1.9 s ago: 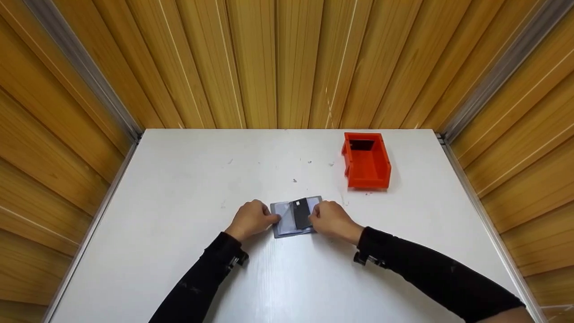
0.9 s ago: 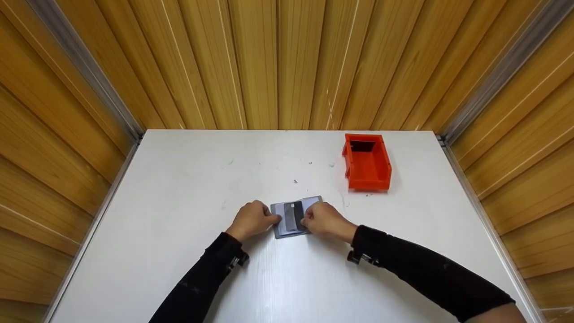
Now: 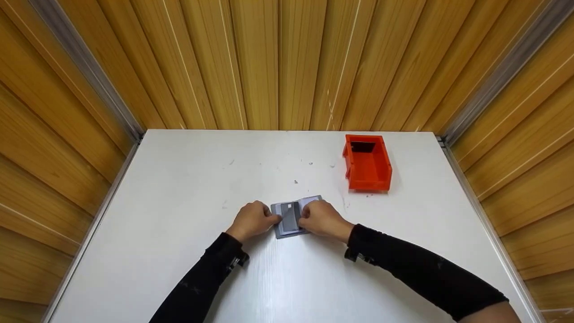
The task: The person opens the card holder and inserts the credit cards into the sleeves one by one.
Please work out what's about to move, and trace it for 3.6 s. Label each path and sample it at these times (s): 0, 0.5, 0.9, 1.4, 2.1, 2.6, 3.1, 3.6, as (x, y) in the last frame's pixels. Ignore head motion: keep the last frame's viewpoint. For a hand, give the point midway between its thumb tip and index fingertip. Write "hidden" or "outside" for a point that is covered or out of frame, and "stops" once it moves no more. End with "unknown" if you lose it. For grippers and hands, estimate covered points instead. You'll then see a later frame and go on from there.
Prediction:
gray card holder: (298, 217) (297, 217) (297, 217) (298, 217) (299, 216) (300, 216) (306, 216) (313, 215)
black credit card: (291, 216) (288, 217) (288, 217) (289, 216) (289, 216) (289, 216) (296, 217) (305, 215)
right hand: (307, 226) (304, 225) (305, 223) (321, 209) (329, 217) (335, 213) (345, 209) (339, 199)

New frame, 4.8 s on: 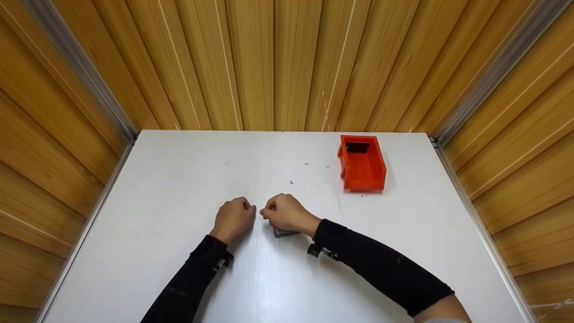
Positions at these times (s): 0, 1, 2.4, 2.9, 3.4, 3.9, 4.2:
gray card holder: (284, 229) (295, 217) (309, 189) (297, 191) (302, 201) (297, 204) (299, 208)
left hand: (256, 213) (262, 210) (271, 203) (274, 210) (275, 210) stops
right hand: (269, 218) (296, 201) (313, 191) (303, 197) (297, 206) (296, 215) (312, 204)

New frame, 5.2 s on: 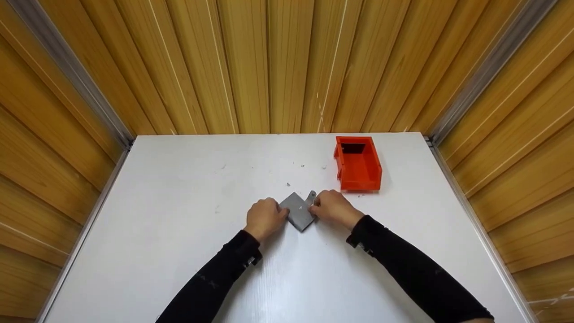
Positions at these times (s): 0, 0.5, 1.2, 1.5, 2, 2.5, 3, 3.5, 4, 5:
left hand: (287, 218) (283, 213) (281, 222) (283, 228) stops
right hand: (318, 215) (307, 227) (321, 215) (318, 215) (319, 215) (307, 215) (298, 218) stops

